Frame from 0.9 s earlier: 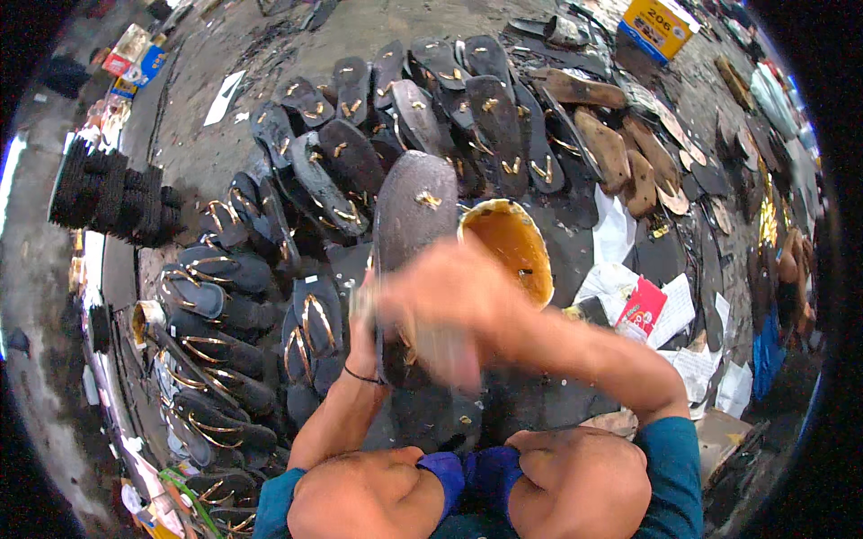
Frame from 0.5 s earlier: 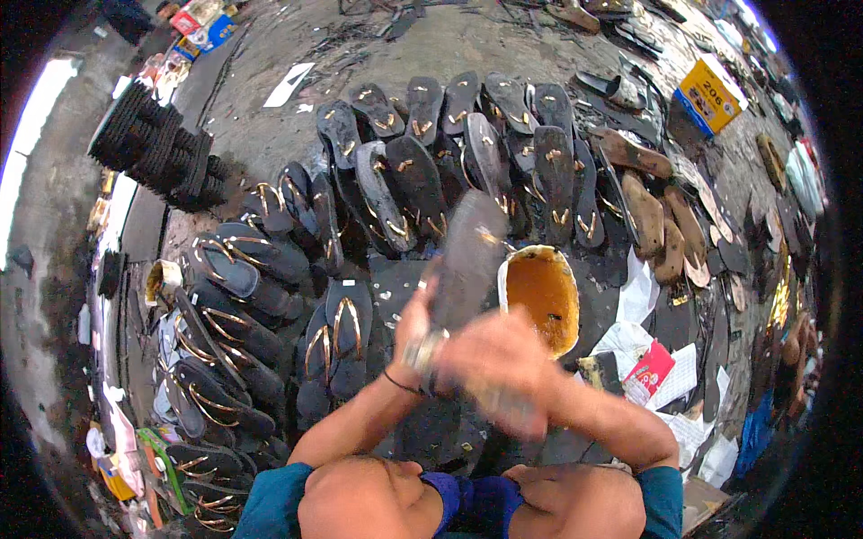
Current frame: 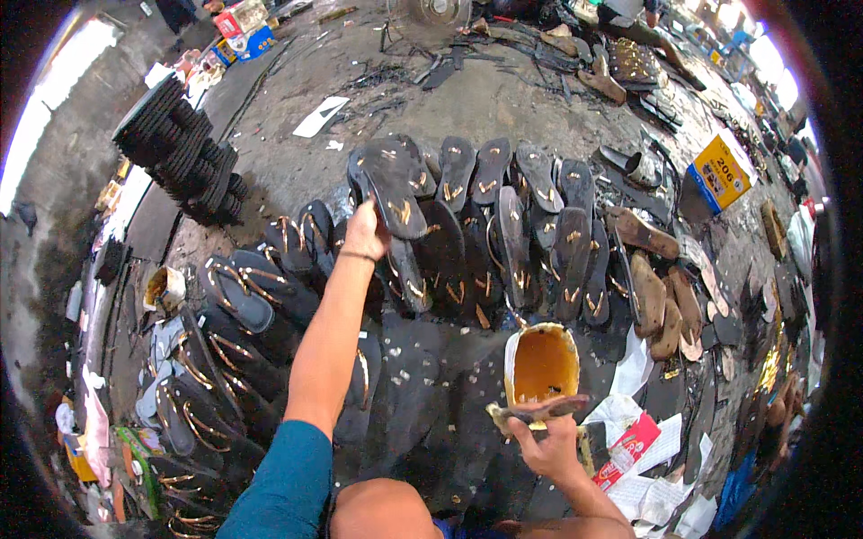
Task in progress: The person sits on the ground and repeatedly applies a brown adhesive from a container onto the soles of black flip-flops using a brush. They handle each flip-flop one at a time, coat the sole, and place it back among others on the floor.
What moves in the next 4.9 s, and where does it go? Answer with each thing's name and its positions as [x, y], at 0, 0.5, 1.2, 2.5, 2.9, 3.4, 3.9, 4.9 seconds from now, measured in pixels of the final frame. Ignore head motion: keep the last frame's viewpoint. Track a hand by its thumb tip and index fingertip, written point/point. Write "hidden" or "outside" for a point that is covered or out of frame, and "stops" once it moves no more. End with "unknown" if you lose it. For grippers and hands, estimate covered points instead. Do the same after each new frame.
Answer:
black flip-flop with gold straps: [394, 186] [407, 167] hidden [397, 165] stops
black flip-flop with gold straps: [364, 371] [364, 371] hidden hidden hidden hidden hidden [347, 375]
wooden-handled glue brush: [539, 410] [574, 408] [625, 490] [630, 500] [640, 471] [635, 486] [651, 479] [577, 369]
brown wooden shoe last: [647, 294] [647, 294] [631, 300] [656, 340] [663, 436] [651, 434] stops
brown wooden shoe last: [667, 327] [667, 327] [667, 327] [676, 412] [675, 453] stops
dark brown wooden shoe last: [646, 234] [646, 234] [646, 234] [646, 234] [646, 234] [633, 224] [717, 371] [664, 398]
left hand: [382, 197]/[399, 195] [423, 181]/[422, 168] [639, 321]/[638, 320] [669, 337]/[676, 338] [688, 403]/[697, 393] [629, 229]/[633, 221] [699, 389]/[704, 351] [362, 401]/[352, 388]
right hand: [514, 425]/[519, 413] [558, 417]/[565, 408] [612, 477]/[615, 473] [620, 488]/[626, 485] [630, 465]/[634, 461] [624, 477]/[630, 473] [640, 466]/[646, 462] [551, 384]/[562, 377]

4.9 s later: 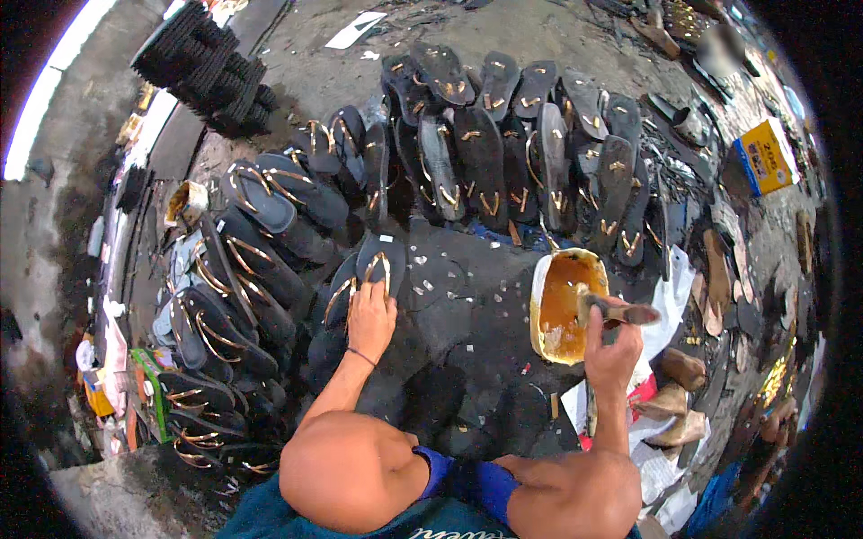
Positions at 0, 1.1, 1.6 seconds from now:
black flip-flop with gold straps: [380, 276] [463, 313] [471, 315]
wooden-handled glue brush: [615, 311] [591, 246] [587, 253]
left hand: [392, 309]/[383, 295] [450, 261]/[496, 262] [444, 267]/[493, 254]
right hand: [586, 320]/[599, 316] [563, 256]/[565, 244] [569, 248]/[573, 236]

